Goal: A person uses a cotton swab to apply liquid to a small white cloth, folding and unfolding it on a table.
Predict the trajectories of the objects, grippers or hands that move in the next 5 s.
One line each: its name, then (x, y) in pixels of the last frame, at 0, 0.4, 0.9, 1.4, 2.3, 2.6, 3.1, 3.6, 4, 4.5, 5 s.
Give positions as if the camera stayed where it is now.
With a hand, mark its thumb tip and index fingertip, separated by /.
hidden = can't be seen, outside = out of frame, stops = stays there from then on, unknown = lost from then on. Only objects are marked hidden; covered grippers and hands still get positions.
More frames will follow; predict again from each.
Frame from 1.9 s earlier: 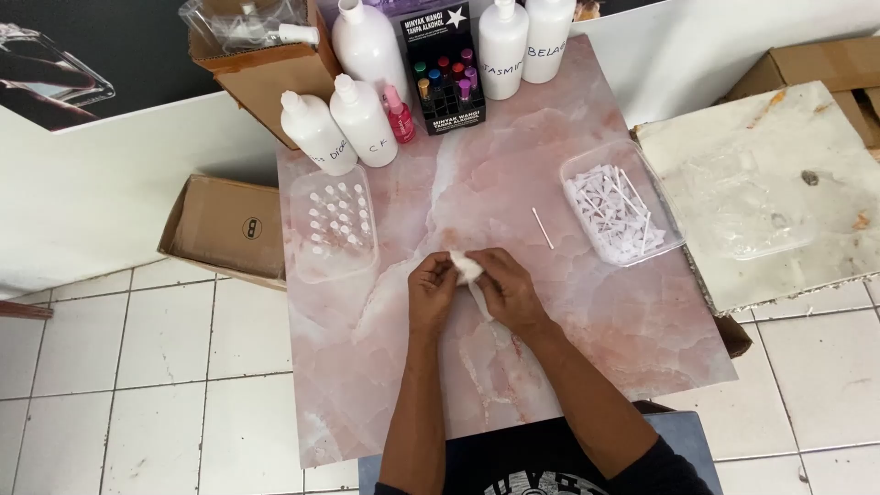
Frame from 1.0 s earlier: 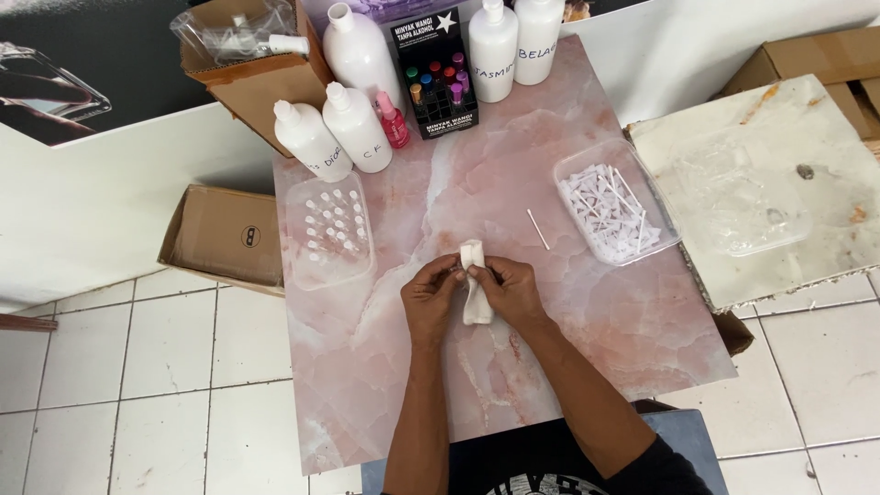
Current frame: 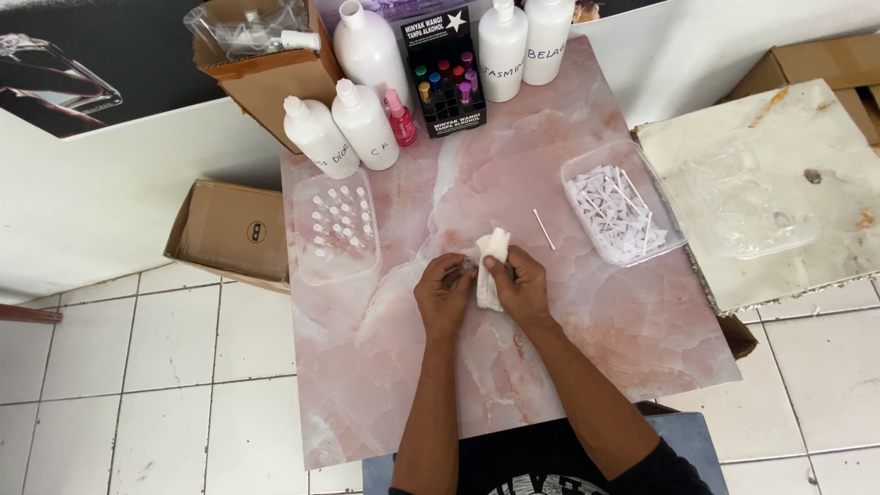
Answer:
small white cloth: (491, 267) (480, 269) (455, 259) (484, 295) stops
cotton swab: (545, 230) (545, 230) (545, 230) (541, 228) (502, 244) (491, 239) (478, 244) stops
small clear vial: (467, 265) (462, 270) (435, 255) (462, 238) (469, 244) (465, 244) stops
left hand: (475, 271)/(464, 257) (479, 271)/(463, 254) (433, 260)/(426, 245) (460, 240)/(461, 225) (472, 248)/(474, 233) (473, 252)/(466, 231) (471, 251)/(462, 231) (476, 252)/(467, 233) stops
right hand: (486, 255)/(488, 271) (476, 256)/(480, 273) (460, 284)/(452, 268) (544, 253)/(549, 246) (527, 246)/(522, 247) (516, 237)/(512, 235) (489, 247)/(488, 246) (502, 243)/(488, 242) (495, 246)/(486, 241) stops

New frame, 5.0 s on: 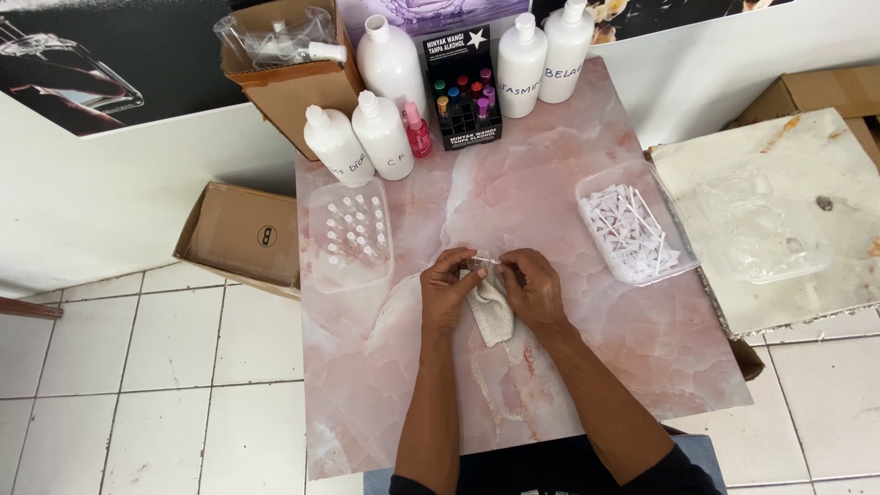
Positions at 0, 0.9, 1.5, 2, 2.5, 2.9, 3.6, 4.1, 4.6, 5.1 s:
cotton swab: (490, 261) (489, 261) (533, 247) (527, 251) (487, 261) stops
right hand: (502, 262)/(501, 258) (499, 262)/(495, 262) (524, 255)/(562, 219) (526, 252)/(541, 234) (500, 268)/(491, 263) (504, 269)/(497, 263) (503, 270)/(495, 271) (499, 274)/(496, 275) (498, 274)/(491, 277) (506, 267)/(497, 269)

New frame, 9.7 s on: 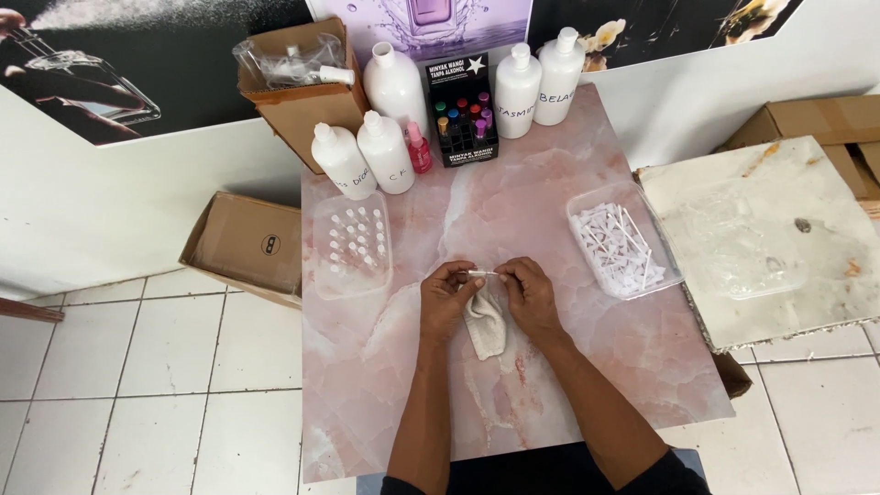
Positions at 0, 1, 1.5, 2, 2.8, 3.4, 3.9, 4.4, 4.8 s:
left hand: (485, 281)/(472, 262) (480, 276)/(473, 260) (481, 276)/(474, 261) (492, 283)/(483, 262) (485, 282)/(480, 272) (473, 281)/(477, 270) (480, 279)/(477, 266) (465, 274)/(467, 265) (460, 275)/(462, 264)
right hand: (503, 273)/(495, 275) (503, 275)/(497, 276) (506, 271)/(493, 275) (503, 274)/(509, 265) (502, 275)/(513, 264) (495, 280)/(490, 282) (506, 274)/(500, 273) (497, 281)/(489, 280) (498, 282)/(490, 280)

